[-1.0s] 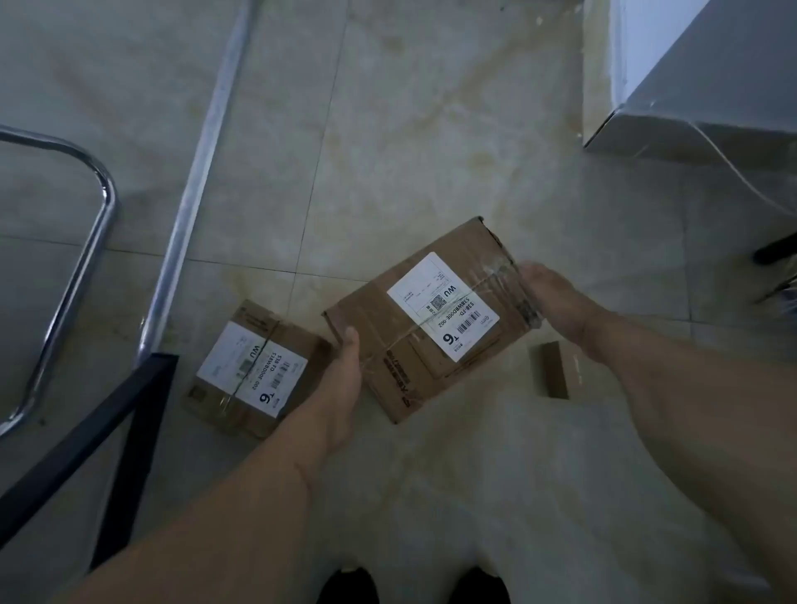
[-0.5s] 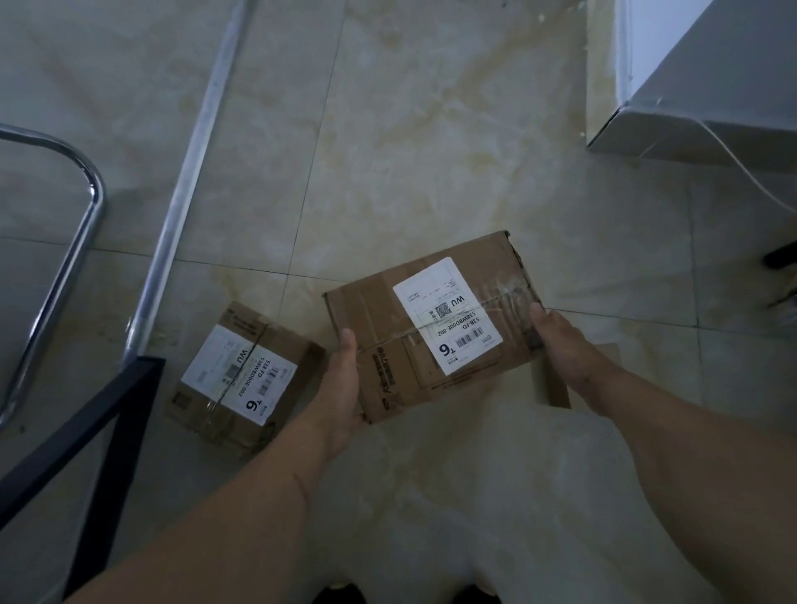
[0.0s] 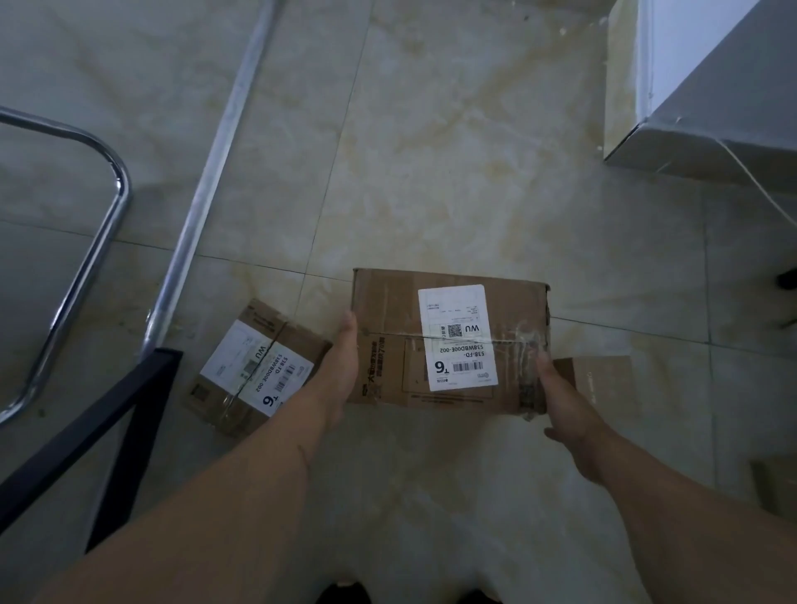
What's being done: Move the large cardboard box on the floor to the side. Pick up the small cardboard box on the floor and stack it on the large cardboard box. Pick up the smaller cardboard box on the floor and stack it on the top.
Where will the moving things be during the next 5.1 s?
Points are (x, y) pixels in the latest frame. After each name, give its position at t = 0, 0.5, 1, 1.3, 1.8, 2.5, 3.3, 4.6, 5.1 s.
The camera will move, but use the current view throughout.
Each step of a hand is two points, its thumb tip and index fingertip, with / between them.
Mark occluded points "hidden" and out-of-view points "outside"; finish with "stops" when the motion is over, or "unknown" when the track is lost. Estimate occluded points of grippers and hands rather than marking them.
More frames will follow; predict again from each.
medium cardboard box with white label: (257, 369) (257, 369) (245, 378) (229, 379) (310, 257) (442, 340) stops
small brown box with white printed text: (598, 386) (598, 386) (598, 386) (598, 386) (598, 386) (598, 386) (598, 386) (706, 328) (551, 297)
left hand: (354, 300)/(376, 325) (183, 333)/(235, 352) (168, 404)/(212, 410) (141, 400)/(197, 389) (179, 257)/(261, 255) (364, 300)/(417, 327) (695, 367)/(660, 327) (702, 312)/outside (491, 261)/(562, 295)
right hand: (541, 343)/(523, 359) (387, 309)/(408, 294) (260, 366)/(279, 311) (256, 377)/(280, 345) (371, 270)/(374, 252) (506, 371)/(493, 347) (708, 387)/(712, 389) outside/(767, 311) (749, 194)/(623, 268)

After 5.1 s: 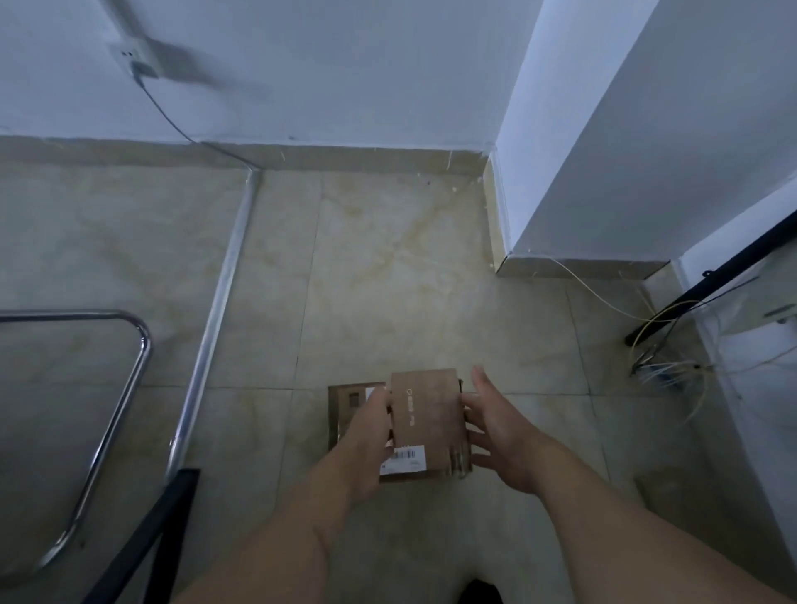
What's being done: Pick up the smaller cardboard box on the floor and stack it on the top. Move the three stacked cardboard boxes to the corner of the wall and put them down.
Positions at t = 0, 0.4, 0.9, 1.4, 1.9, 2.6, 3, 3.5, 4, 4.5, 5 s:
large cardboard box: (398, 432) (398, 432) (398, 432) (398, 432) (398, 433) (409, 407) (417, 303) (417, 188) (435, 152) (444, 164) (445, 170)
medium cardboard box with white label: (386, 428) (386, 428) (386, 428) (386, 428) (392, 429) (407, 398) (418, 282) (418, 162) (435, 131) (443, 143) (445, 150)
small brown box with white printed text: (426, 410) (390, 427) (390, 428) (390, 428) (393, 426) (408, 392) (420, 268) (423, 143) (439, 114) (447, 128) (448, 135)
left hand: (392, 401)/(423, 413) (355, 423)/(386, 425) (357, 422)/(387, 428) (305, 396)/(318, 396) (332, 415)/(360, 420) (342, 383)/(374, 398) (344, 256)/(373, 280) (359, 116)/(378, 165) (388, 107)/(401, 134) (404, 123)/(415, 148) (406, 133)/(423, 158)
right hand: (477, 368)/(438, 402) (430, 390)/(397, 426) (428, 394)/(396, 425) (479, 394)/(480, 408) (472, 411)/(442, 428) (493, 374)/(453, 396) (513, 262)/(463, 291) (498, 145)/(455, 178) (495, 111)/(465, 137) (497, 125)/(470, 150) (493, 130)/(471, 161)

